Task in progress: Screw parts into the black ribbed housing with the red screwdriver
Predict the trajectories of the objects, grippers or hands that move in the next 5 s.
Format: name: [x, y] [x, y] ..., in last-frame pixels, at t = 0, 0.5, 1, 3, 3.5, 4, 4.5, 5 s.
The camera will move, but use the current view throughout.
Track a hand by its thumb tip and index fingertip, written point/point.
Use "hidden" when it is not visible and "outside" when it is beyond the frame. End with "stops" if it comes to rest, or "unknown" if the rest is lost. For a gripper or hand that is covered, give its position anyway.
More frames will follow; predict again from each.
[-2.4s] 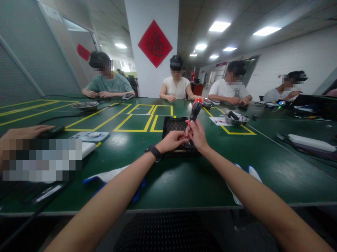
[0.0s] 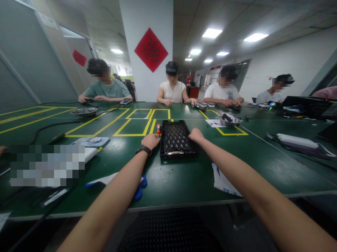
black ribbed housing: [177, 140] [219, 144] [262, 149] [257, 148] stops
small brass-colored part: [175, 153] [229, 160] [288, 169] [285, 166] [282, 167] stops

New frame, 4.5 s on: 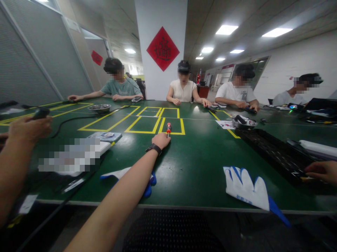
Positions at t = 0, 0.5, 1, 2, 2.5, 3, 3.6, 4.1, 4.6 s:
red and black screwdriver: [168, 131] [168, 131] [168, 131] [168, 130] [167, 129] [163, 129] [163, 125] [188, 117] [216, 123]
black ribbed housing: [276, 154] [276, 154] [276, 154] [275, 153] [276, 158] [234, 151] [186, 142] stops
small brass-colored part: [308, 178] [308, 179] [308, 178] [274, 154] [272, 155] [229, 150] [180, 145] [182, 144] [184, 144]
left hand: [171, 138]/[167, 140] [170, 138]/[167, 140] [170, 138]/[167, 140] [170, 137]/[167, 140] [169, 137]/[167, 139] [166, 133]/[166, 138] [165, 129]/[166, 135] [181, 130]/[177, 132] [187, 144]/[182, 140]
right hand: [308, 174]/[307, 172] [309, 174]/[307, 173] [311, 173]/[309, 171] [285, 145]/[284, 145] [292, 150]/[294, 155] unknown

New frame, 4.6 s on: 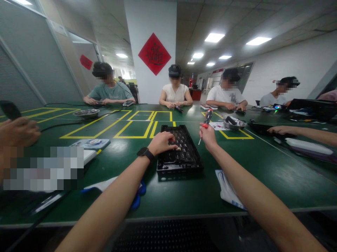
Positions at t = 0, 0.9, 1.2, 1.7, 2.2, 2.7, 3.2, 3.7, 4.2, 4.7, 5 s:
red and black screwdriver: [206, 125] [192, 134] hidden hidden hidden hidden [190, 137] stops
small brass-colored part: [175, 148] [176, 143] [177, 141] [177, 137] [176, 133] [175, 135] [168, 148] [171, 161] stops
left hand: [179, 148]/[174, 143] [174, 146]/[176, 143] [178, 146]/[179, 140] [163, 138]/[160, 142] [162, 137]/[160, 141] stops
right hand: [200, 126]/[198, 126] [189, 136]/[190, 134] [179, 145]/[177, 139] [183, 140]/[181, 138] [179, 134]/[178, 135] [180, 137]/[177, 137] [175, 149]/[172, 148] [177, 162]/[174, 160] [177, 162]/[174, 161] stops

